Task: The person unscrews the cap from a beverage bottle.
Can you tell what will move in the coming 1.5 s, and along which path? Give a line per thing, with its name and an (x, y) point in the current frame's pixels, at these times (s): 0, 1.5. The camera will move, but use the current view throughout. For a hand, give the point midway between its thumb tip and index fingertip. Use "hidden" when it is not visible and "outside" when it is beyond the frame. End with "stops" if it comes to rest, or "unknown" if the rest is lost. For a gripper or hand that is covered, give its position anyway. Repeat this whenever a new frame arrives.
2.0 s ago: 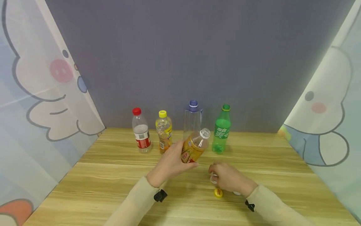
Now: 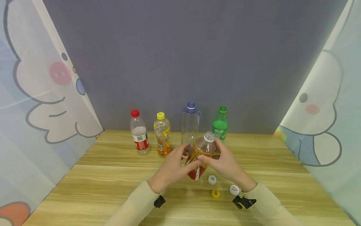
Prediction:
amber tea bottle with red label: (201, 156) (216, 157)
left hand: (195, 155) (161, 121)
right hand: (202, 149) (218, 150)

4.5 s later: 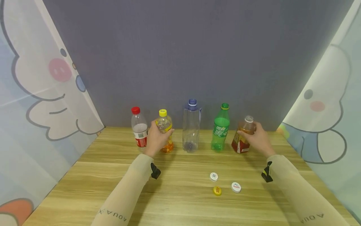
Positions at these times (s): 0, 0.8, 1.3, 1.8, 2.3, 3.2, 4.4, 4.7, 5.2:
clear bottle with yellow label: (165, 132) (163, 133) (165, 136) (173, 139) (179, 142) (186, 148) (182, 154) stops
bright yellow bottle cap: (163, 112) (161, 114) (164, 116) (175, 119) (185, 126) (201, 138) (209, 148) (209, 149) (209, 146)
left hand: (164, 125) (164, 128) (166, 130) (175, 134) (183, 140) (191, 148) (195, 154) stops
right hand: (249, 128) (256, 126) (255, 123) (240, 125) (226, 127) (214, 134) (208, 146) stops

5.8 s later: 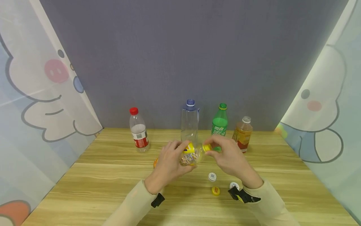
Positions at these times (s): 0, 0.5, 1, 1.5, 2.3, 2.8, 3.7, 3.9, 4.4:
right hand: (205, 151) (203, 143) (205, 148) (205, 148) (204, 150) (206, 145) (205, 150) (205, 151) (201, 145)

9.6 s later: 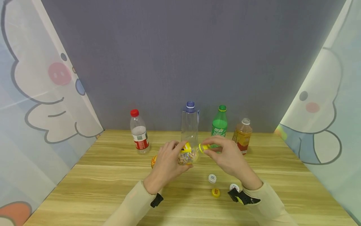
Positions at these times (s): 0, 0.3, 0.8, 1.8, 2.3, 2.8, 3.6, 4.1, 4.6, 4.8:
clear bottle with yellow label: (179, 156) (179, 156) (177, 151) (171, 141) (171, 138) (167, 137) (166, 134) stops
bright yellow bottle cap: (205, 148) (208, 146) (208, 145) (201, 166) (199, 180) (200, 186) (201, 188) stops
left hand: (190, 157) (189, 156) (183, 152) (175, 141) (173, 136) (169, 130) (167, 127) stops
right hand: (204, 151) (207, 149) (207, 148) (200, 171) (197, 187) (199, 195) (201, 198) stops

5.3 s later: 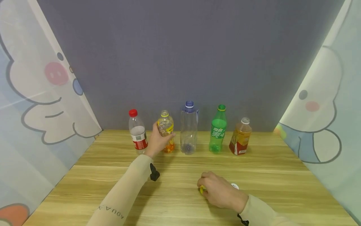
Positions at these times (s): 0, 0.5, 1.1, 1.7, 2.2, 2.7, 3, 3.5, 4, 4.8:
water bottle with red cap: (138, 132) (138, 132) (138, 132) (138, 132) (138, 133) (138, 133) (138, 134) (140, 133) (148, 129) (169, 129)
left hand: (165, 127) (160, 134) (148, 128) (133, 127) (135, 130) (137, 132) (137, 133) (138, 132) (148, 129) (170, 131)
right hand: (201, 196) (199, 187) (197, 181) (195, 173) (188, 161) (183, 147) (184, 143) (186, 140) (188, 136) (194, 130)

